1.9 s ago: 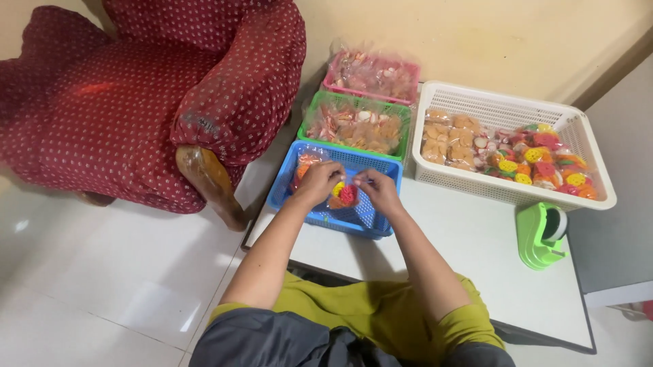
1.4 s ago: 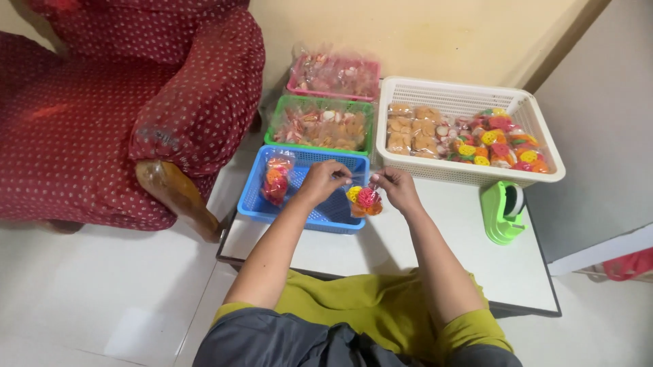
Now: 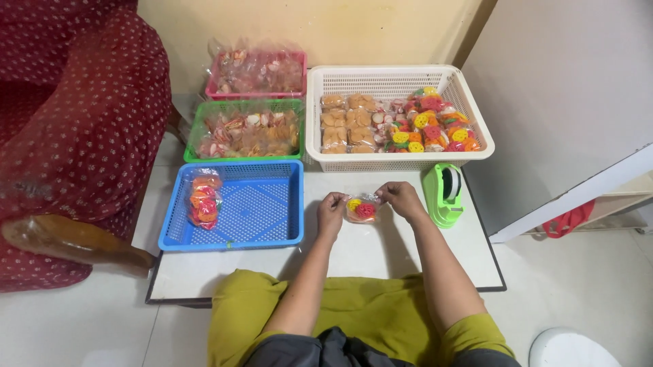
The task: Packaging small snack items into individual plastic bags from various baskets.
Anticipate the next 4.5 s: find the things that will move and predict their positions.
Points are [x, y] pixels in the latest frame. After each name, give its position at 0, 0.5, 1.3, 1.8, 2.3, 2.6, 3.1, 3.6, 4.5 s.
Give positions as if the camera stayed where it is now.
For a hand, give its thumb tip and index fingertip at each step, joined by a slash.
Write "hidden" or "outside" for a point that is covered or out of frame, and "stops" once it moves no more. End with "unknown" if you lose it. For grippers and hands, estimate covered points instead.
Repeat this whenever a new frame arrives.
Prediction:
left hand: [346, 198]/[346, 198] [346, 200]/[346, 198] [341, 204]/[344, 205] [342, 210]/[343, 210] [345, 212]/[347, 212] [343, 212]/[345, 213] [341, 210]/[344, 211] [342, 209]/[343, 209] [350, 209]/[346, 204]
right hand: [379, 193]/[377, 196] [372, 200]/[372, 199] [373, 202]/[372, 203] [376, 204]/[374, 206] [384, 190]/[384, 188] [358, 206]/[359, 190] [363, 197]/[360, 202] [364, 200]/[360, 195] [367, 206]/[360, 200]

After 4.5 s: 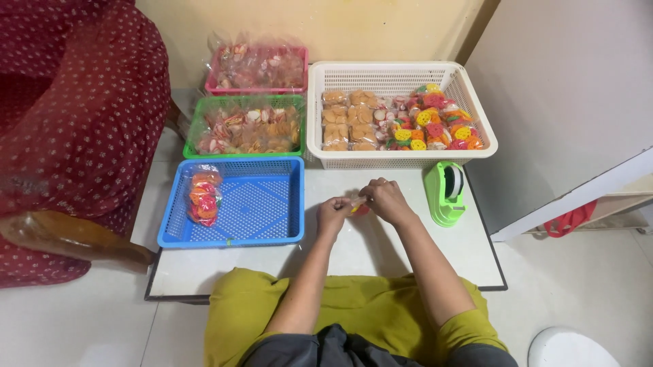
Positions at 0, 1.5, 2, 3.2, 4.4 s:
small clear bag of colorful crackers: [358, 207] [362, 213] [364, 214] [367, 220] [363, 216]
left hand: [352, 207]/[348, 202] [359, 215]/[357, 206] [360, 215]/[359, 209] [363, 215]/[359, 210] [359, 207]/[358, 207]

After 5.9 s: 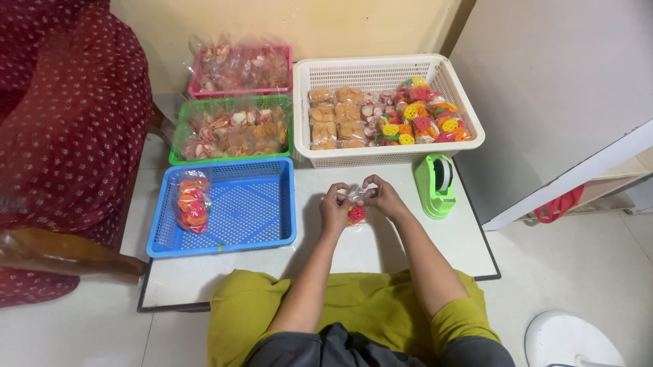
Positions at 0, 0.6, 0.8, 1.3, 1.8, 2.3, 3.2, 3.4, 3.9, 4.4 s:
left hand: [349, 200]/[349, 190] [353, 200]/[357, 193] [352, 200]/[356, 193] [352, 199]/[356, 192] [356, 200]/[359, 193] [359, 203]/[360, 188] [355, 204]/[355, 201] [352, 205]/[349, 196] [349, 208]/[350, 203] [350, 204]/[350, 202]
right hand: [359, 205]/[362, 187] [362, 197]/[360, 193] [362, 197]/[358, 193] [357, 198]/[358, 199] [358, 211]/[362, 204] [361, 208]/[363, 205] [363, 209]/[363, 202] [362, 208]/[362, 203] [362, 208]/[360, 204] [365, 202]/[361, 199]

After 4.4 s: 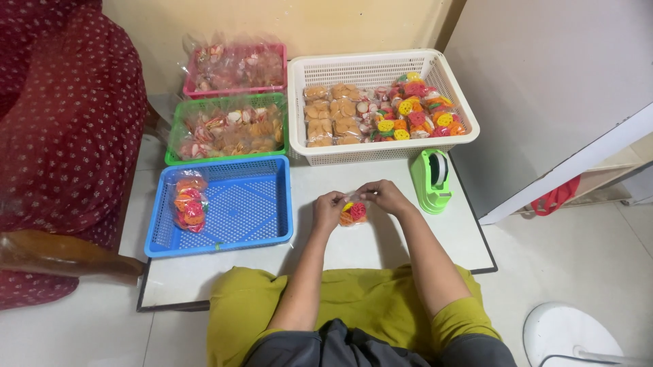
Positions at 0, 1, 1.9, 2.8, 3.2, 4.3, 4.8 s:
small clear bag of colorful crackers: [353, 211] [355, 211] [354, 208] [355, 207] [353, 207] [345, 193] [341, 190]

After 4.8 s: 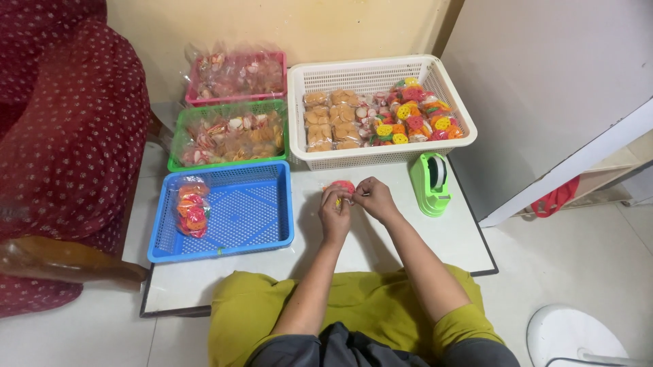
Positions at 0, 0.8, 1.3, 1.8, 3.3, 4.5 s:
small clear bag of colorful crackers: [341, 193] [360, 189] [359, 189] [364, 191] [374, 201] [375, 202]
left hand: [345, 198]/[350, 198] [360, 197]/[357, 185] [358, 207]/[360, 184] [363, 209]/[365, 186] [369, 212]/[375, 194] [370, 213]/[377, 195]
right hand: [354, 197]/[357, 201] [359, 201]/[360, 173] [353, 194]/[365, 179] [359, 196]/[370, 181] [444, 190]/[449, 193] [445, 202]/[449, 206]

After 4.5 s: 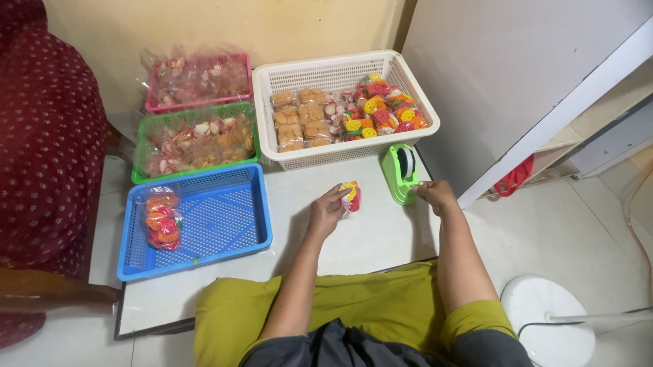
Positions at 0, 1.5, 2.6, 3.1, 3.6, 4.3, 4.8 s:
small clear bag of colorful crackers: [350, 197] [344, 196] [343, 192] [341, 195] [334, 197] [327, 196] [328, 202]
left hand: [346, 208]/[350, 190] [342, 210]/[348, 191] [341, 207]/[348, 189] [335, 198]/[339, 184] [323, 188]/[323, 180] [319, 192]/[321, 188] [320, 194]/[325, 203]
right hand: [417, 191]/[421, 194] [348, 208]/[346, 163] [346, 201]/[363, 162] [344, 194]/[346, 170] [332, 208]/[326, 187] [327, 194]/[327, 194] [331, 194]/[329, 201]

